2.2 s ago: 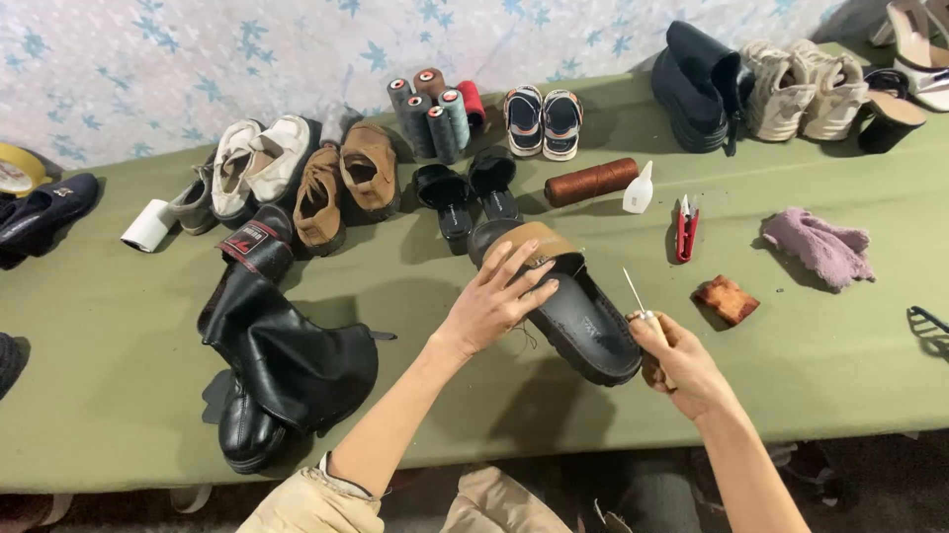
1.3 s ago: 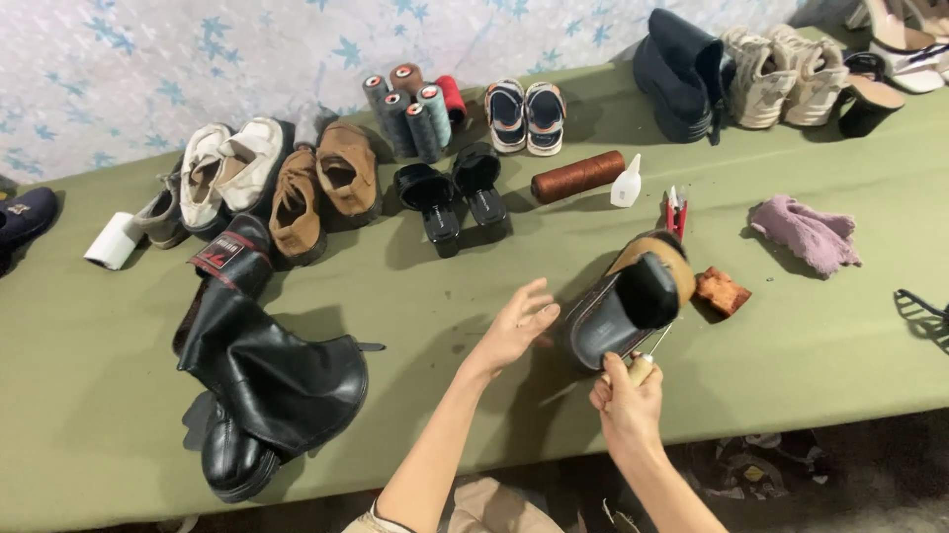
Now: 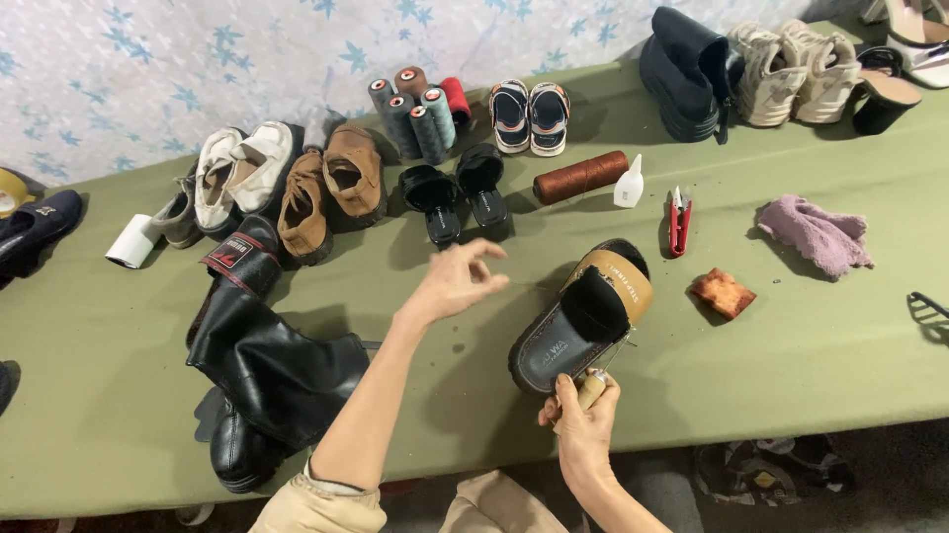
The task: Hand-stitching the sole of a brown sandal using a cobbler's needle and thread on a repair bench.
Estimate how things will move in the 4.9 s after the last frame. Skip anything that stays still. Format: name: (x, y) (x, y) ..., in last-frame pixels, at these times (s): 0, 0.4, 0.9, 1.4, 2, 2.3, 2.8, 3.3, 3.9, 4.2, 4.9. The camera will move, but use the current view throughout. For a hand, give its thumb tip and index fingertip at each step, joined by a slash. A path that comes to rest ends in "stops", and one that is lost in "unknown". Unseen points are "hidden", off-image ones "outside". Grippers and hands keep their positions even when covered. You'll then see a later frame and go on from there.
black slide sandal with tan strap: (583, 317) (580, 323) (582, 320) (594, 318) (604, 318) (602, 319) (598, 318) (620, 350) (624, 356) (607, 331) (570, 310)
wooden-handled stitching awl: (595, 385) (584, 385) (621, 400) (609, 373) (663, 377) (624, 386) (626, 373) (716, 352) (722, 361) (712, 357) (624, 356)
left hand: (504, 279)/(504, 260) (556, 325)/(541, 311) (553, 337)/(541, 305) (558, 330)/(563, 310) (553, 340)/(563, 335) (552, 339)/(563, 333) (547, 336)/(554, 327) (577, 405)/(581, 398) (592, 423)/(593, 425) (564, 367)/(560, 356) (523, 307)/(520, 305)
right hand: (563, 376)/(587, 379) (555, 373)/(577, 376) (601, 395)/(604, 378) (604, 390)/(599, 366) (658, 391)/(646, 375) (622, 398)/(609, 383) (621, 383)/(616, 366) (701, 361)/(702, 337) (705, 362)/(712, 355) (695, 358)/(700, 344) (617, 371)/(612, 334)

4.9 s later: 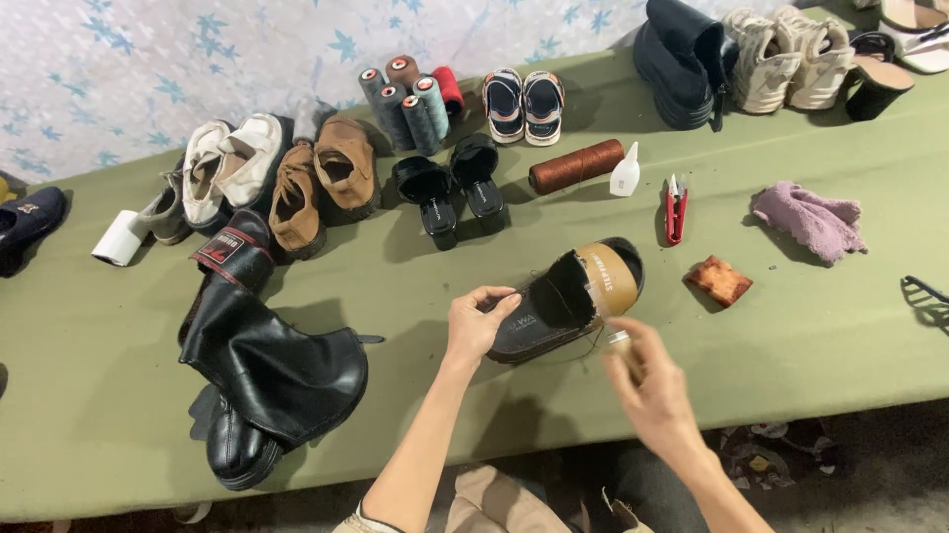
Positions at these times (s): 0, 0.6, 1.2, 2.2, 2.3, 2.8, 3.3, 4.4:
black slide sandal with tan strap: (566, 301) (580, 330) (590, 332) (556, 336) (560, 334) (563, 325) (571, 320) (591, 308)
wooden-handled stitching awl: (621, 345) (658, 308) (669, 313) (634, 299) (640, 299) (629, 299) (633, 298) (597, 337)
left hand: (519, 298)/(516, 296) (549, 313)/(539, 301) (539, 306)/(538, 274) (529, 265)/(552, 275) (536, 266)/(557, 294) (467, 266)/(462, 274) (558, 350)/(533, 291) (558, 354)/(546, 286)
right hand: (615, 360)/(609, 323) (602, 324)/(664, 272) (650, 327)/(668, 289) (595, 316)/(628, 271) (601, 318)/(634, 271) (584, 316)/(628, 274) (586, 311)/(633, 276) (605, 355)/(591, 316)

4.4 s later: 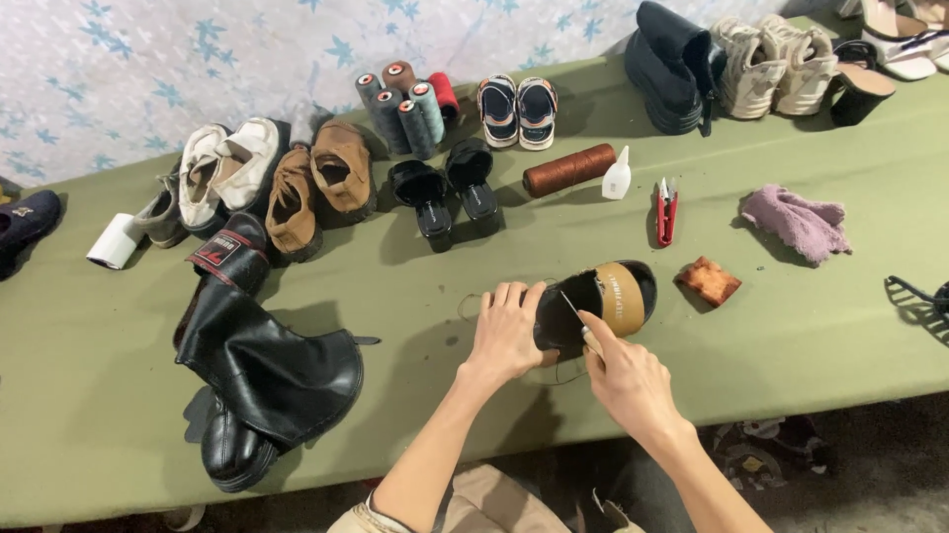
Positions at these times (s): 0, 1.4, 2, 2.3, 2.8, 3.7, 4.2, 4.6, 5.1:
wooden-handled stitching awl: (590, 336) (578, 328) (562, 314) (559, 315) (554, 316) (575, 355) stops
left hand: (552, 354)/(540, 287) (551, 353)/(538, 296) (553, 356)/(533, 294) (555, 359)/(532, 296) (544, 359)/(531, 296) (557, 359)/(546, 314) (538, 303)/(547, 289) (536, 296)/(541, 301) (540, 286)/(547, 292)
right hand: (597, 354)/(584, 316) (581, 344)/(569, 314) (564, 325)/(567, 313) (561, 331)/(566, 318) (552, 324)/(560, 309) (576, 375)/(580, 342) (576, 377)/(580, 341) (570, 372)/(576, 336) (570, 372)/(576, 334)

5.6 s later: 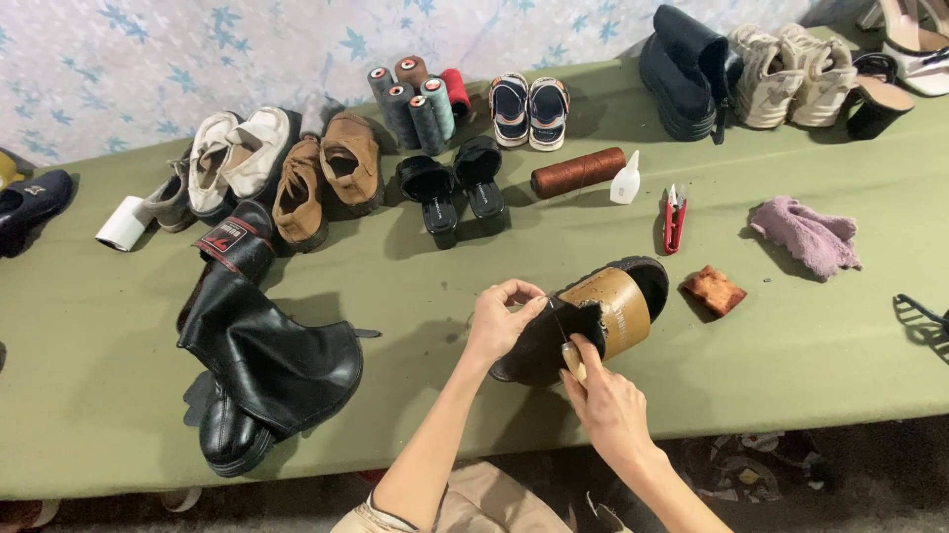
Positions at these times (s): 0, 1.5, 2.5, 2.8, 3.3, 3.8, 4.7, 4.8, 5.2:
left hand: (543, 300)/(541, 304) (554, 293)/(551, 294) (525, 300)/(529, 304) (519, 304)/(532, 306) (520, 307)/(533, 307) (541, 326)/(536, 313) (550, 334)/(535, 309) stops
right hand: (564, 373)/(575, 338) (563, 372)/(571, 338) (558, 371)/(568, 339) (557, 372)/(573, 345) (563, 370)/(577, 367) (561, 367)/(567, 392) (563, 369)/(574, 396) (560, 363)/(555, 389) (566, 375)/(590, 379)

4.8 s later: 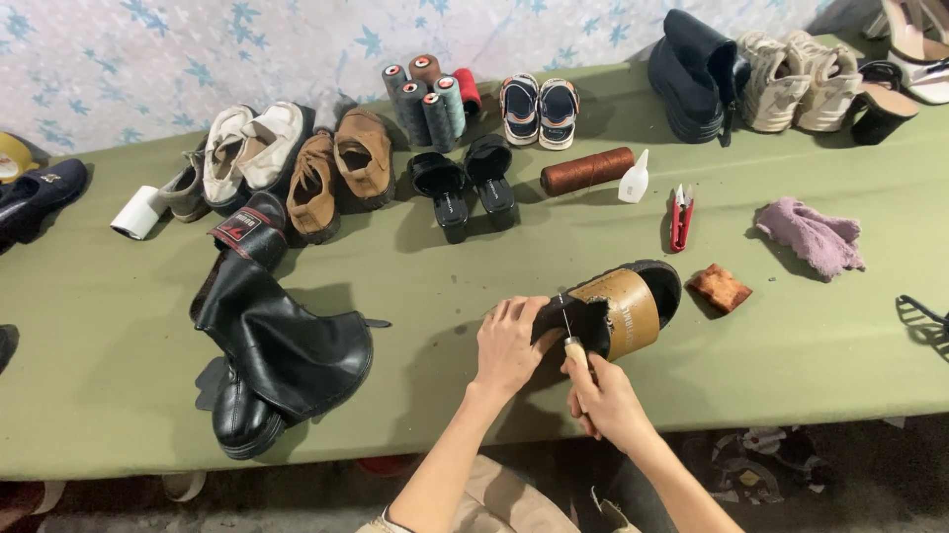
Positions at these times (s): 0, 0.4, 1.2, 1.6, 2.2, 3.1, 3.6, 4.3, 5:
black slide sandal with tan strap: (601, 315) (601, 316) (604, 318) (600, 314) (605, 319) (602, 315) (599, 316) (600, 317) (568, 298)
wooden-handled stitching awl: (575, 351) (579, 352) (575, 357) (578, 357) (578, 367) (581, 365) (581, 363) (583, 367) (594, 355)
left hand: (560, 329)/(544, 305) (561, 327)/(544, 305) (562, 327)/(546, 306) (558, 325)/(542, 306) (564, 328)/(547, 292) (562, 326)/(535, 283) (564, 324)/(532, 278) (563, 326)/(526, 273) (527, 300)/(505, 263)
right hand: (569, 354)/(563, 381) (573, 368)/(597, 373) (574, 362)/(559, 380) (570, 374)/(596, 381) (571, 386)/(590, 401) (573, 382)/(597, 392) (588, 368)/(576, 394) (581, 376)/(583, 407) (591, 358)/(587, 390)

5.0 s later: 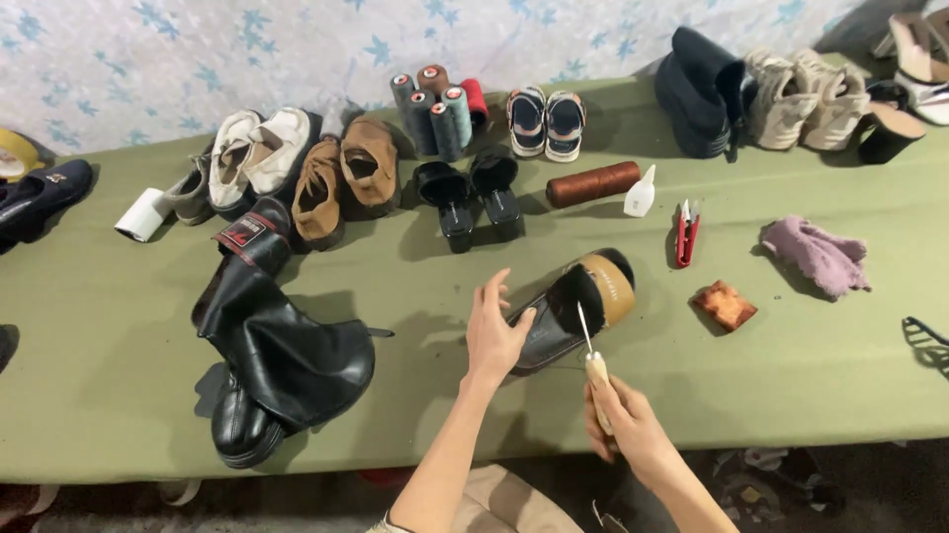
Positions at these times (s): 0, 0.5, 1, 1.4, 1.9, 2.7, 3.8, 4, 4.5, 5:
black slide sandal with tan strap: (571, 309) (590, 312) (594, 312) (592, 310) (589, 311) (590, 311) stops
wooden-handled stitching awl: (596, 369) (599, 328) (623, 334) (627, 332) (641, 352) (596, 352) (606, 335) (607, 331) (601, 330) (604, 352)
left hand: (529, 311)/(508, 273) (552, 337)/(533, 293) (557, 338)/(538, 296) (555, 337)/(534, 295) (551, 333)/(530, 293) (553, 332)/(533, 293) (559, 340)/(543, 302) (560, 340)/(543, 303) (561, 343)/(542, 302) (553, 335)/(534, 292)
right hand: (593, 372)/(588, 403) (579, 339)/(601, 325) (596, 346)/(590, 345) (604, 341)/(595, 337) (623, 362)/(626, 330) (580, 357)/(577, 338) (588, 346)/(591, 341) (589, 344)/(594, 338) (591, 344)/(595, 340) (586, 358)/(597, 370)

